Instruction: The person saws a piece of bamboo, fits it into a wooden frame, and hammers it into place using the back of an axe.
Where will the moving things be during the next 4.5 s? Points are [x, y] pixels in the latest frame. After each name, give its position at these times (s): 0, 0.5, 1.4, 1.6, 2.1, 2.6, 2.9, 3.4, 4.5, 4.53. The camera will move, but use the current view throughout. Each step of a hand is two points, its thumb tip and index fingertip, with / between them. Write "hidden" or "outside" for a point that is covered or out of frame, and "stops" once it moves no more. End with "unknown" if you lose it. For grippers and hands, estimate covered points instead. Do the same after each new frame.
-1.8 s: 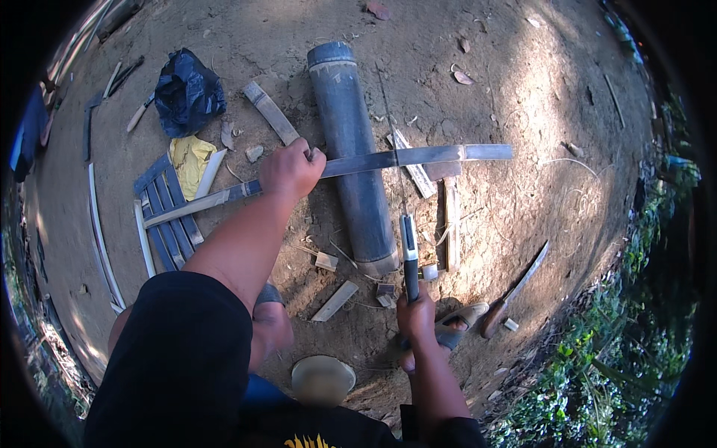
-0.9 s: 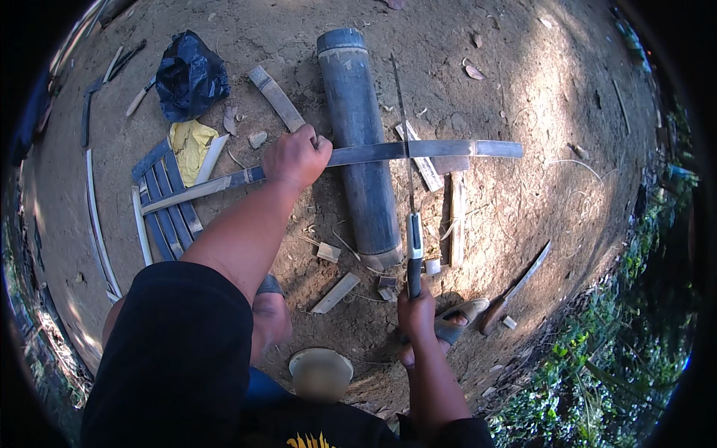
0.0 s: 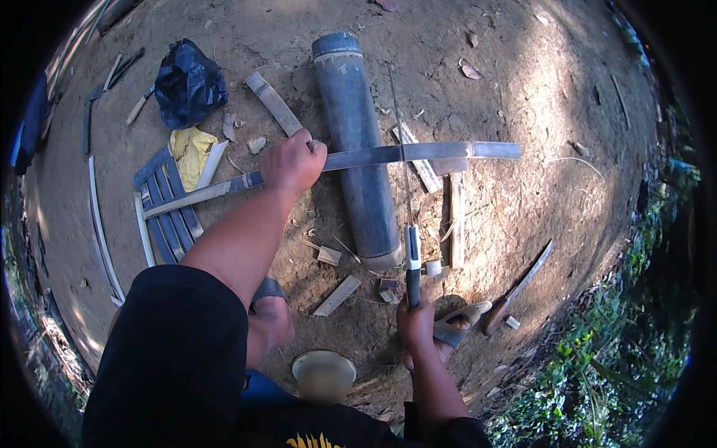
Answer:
hand saw with black and white handle: [411, 224] [410, 237] [399, 194] [409, 250] [393, 180] [406, 264] [403, 212] [414, 282] [410, 285] [412, 291]
right hand: [405, 299]/[408, 295] [402, 311]/[405, 307] [396, 277]/[399, 272] [402, 319]/[406, 314] [392, 270]/[395, 267] [400, 333]/[403, 331] [398, 296]/[400, 291] [401, 339]/[404, 333] [401, 321]/[405, 314] [402, 319]/[406, 312]

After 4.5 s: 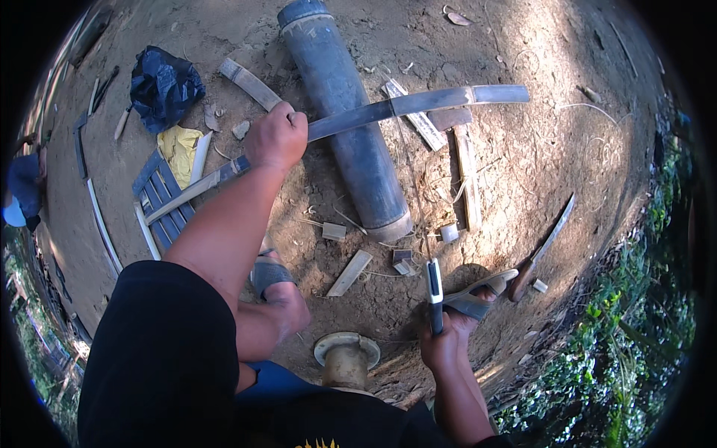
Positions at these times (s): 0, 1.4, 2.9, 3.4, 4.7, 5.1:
hand saw with black and white handle: [430, 255] [421, 229] [421, 224] [432, 223] [403, 139] [405, 157]
right hand: [421, 287]/[425, 279] [421, 295]/[425, 288] [422, 289]/[427, 285] [428, 295]/[428, 288] [417, 259]/[420, 255] [416, 270]/[420, 264]

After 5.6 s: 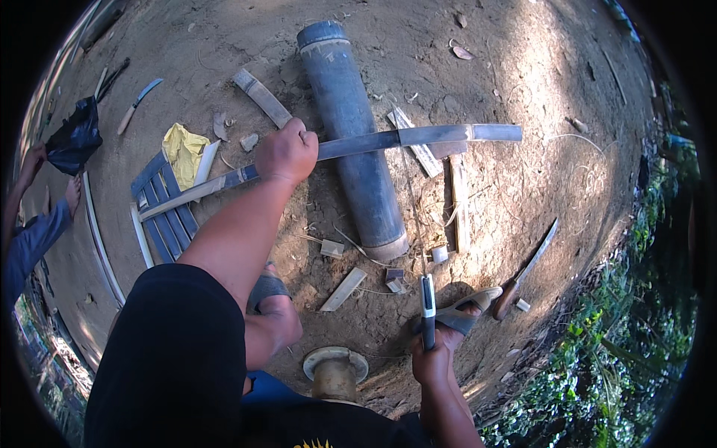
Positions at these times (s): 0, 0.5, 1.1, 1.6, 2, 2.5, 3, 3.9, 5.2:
hand saw with black and white handle: [426, 271] [409, 203] [408, 238] [410, 245] [409, 225] [427, 183] [500, 180] [496, 172] [496, 172]
long dark bamboo strip: [326, 150] [326, 152] [318, 152] [322, 151] [325, 148] [237, 176] [231, 175] [202, 190] [202, 190]
short bamboo crosspiece: hidden hidden hidden hidden hidden [440, 163] [440, 163] [418, 118] [214, 228]
left hand: [299, 134]/[294, 139] [303, 131]/[298, 135] [296, 134]/[292, 137] [301, 133]/[296, 137] [300, 132]/[296, 136] [298, 133]/[293, 138] [297, 130]/[291, 135] [312, 173]/[307, 147] [201, 244]/[216, 240]
right hand: [415, 322]/[417, 313] [410, 293]/[414, 288] [408, 310]/[412, 302] [406, 312]/[409, 306] [405, 306]/[408, 297] [408, 283]/[412, 276] [468, 238]/[492, 233] [379, 199]/[417, 161] [268, 269]/[284, 264]

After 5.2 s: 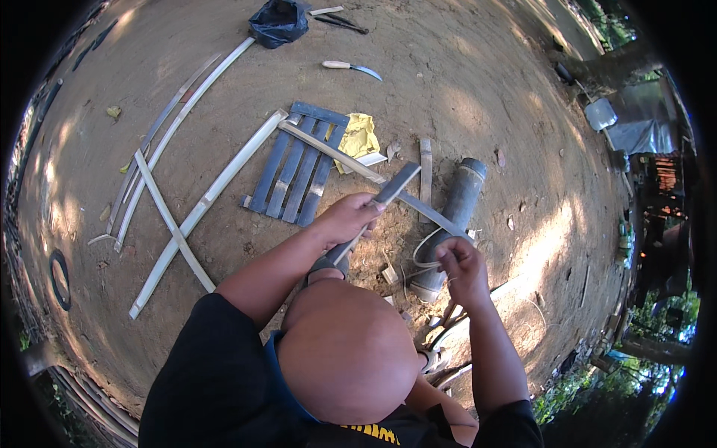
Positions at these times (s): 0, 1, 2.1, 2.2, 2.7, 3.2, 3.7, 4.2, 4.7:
long dark bamboo strip: [364, 171] [431, 176] [453, 138] [453, 138] [453, 138] [453, 138] [457, 137] [482, 145] [482, 157]
short bamboo crosspiece: [379, 203] [252, 173] [276, 141] [280, 144] [243, 157] [319, 178] [326, 175] [343, 181] [371, 191]
slatted bamboo frame: [297, 164] [297, 164] [320, 157] [324, 157] [297, 147] [375, 176] [380, 166] [393, 175] [412, 190]
thick dark bamboo log: [453, 224] [453, 224] [452, 214] [455, 216] [457, 217] [470, 222] [489, 218] stops
short brownish bamboo slat: [426, 179] [426, 179] [426, 179] [426, 179] [426, 179] [426, 179] [426, 167] [471, 175] [467, 181]
thin curled bamboo sliver: [417, 249] [421, 274] [421, 274] [421, 274] [421, 274] [421, 274] [418, 205] [464, 206] [466, 213]
left hand: [381, 205]/[377, 210] [257, 188]/[250, 189] [286, 156]/[269, 151] [289, 159]/[276, 154] [257, 165]/[249, 161] [333, 188]/[328, 184] [342, 182]/[335, 181] [356, 188]/[350, 186] [381, 200]/[375, 196]
right hand: [437, 254]/[438, 258] [453, 258]/[461, 248] [421, 271]/[445, 248] [422, 273]/[446, 249] [421, 271]/[456, 250] [433, 272]/[472, 264] [417, 208]/[438, 184] [460, 206]/[474, 187] [415, 250]/[431, 237]

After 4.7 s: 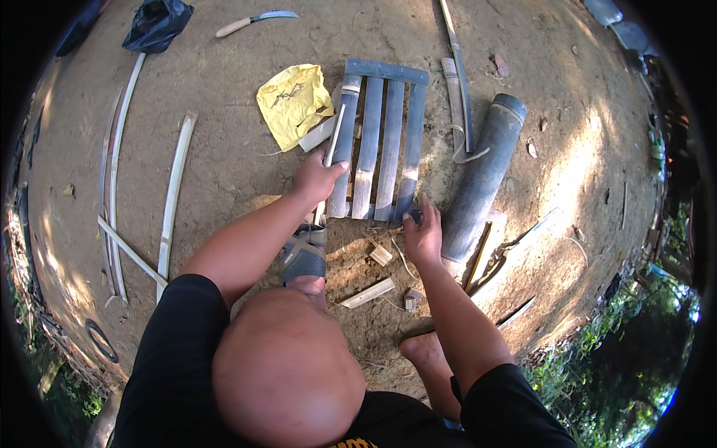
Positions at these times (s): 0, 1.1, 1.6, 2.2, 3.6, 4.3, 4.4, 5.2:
short bamboo crosspiece: [329, 157] [376, 187] [376, 190] [376, 186] stops
slatted bamboo frame: [378, 142] [391, 132] stops
left hand: [343, 165]/[337, 160] [347, 198]/[361, 174] [331, 194]/[342, 167] [325, 181]/[327, 163] [324, 180]/[324, 158] [358, 249]/[368, 196] [358, 249]/[369, 196] unknown
right hand: [406, 215]/[423, 192] [397, 224]/[420, 198] [414, 213]/[418, 191] [414, 213]/[430, 189] [413, 215]/[430, 190] [371, 232]/[390, 192] stops

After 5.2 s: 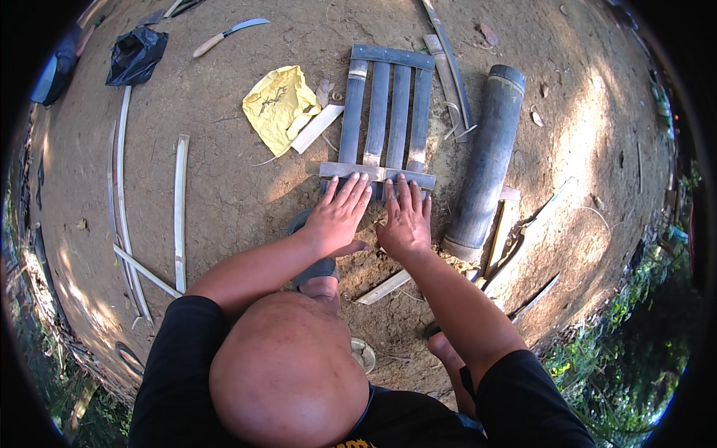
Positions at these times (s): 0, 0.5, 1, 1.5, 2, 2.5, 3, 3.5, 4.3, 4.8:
right hand: [381, 226]/[392, 180] [378, 226]/[392, 178] [385, 227]/[394, 179] [387, 229]/[393, 176] [523, 301]/[544, 248] [537, 362]/[569, 308] [519, 364]/[541, 325] [518, 369]/[536, 332] [516, 343]/[536, 308] [511, 364]/[537, 329]

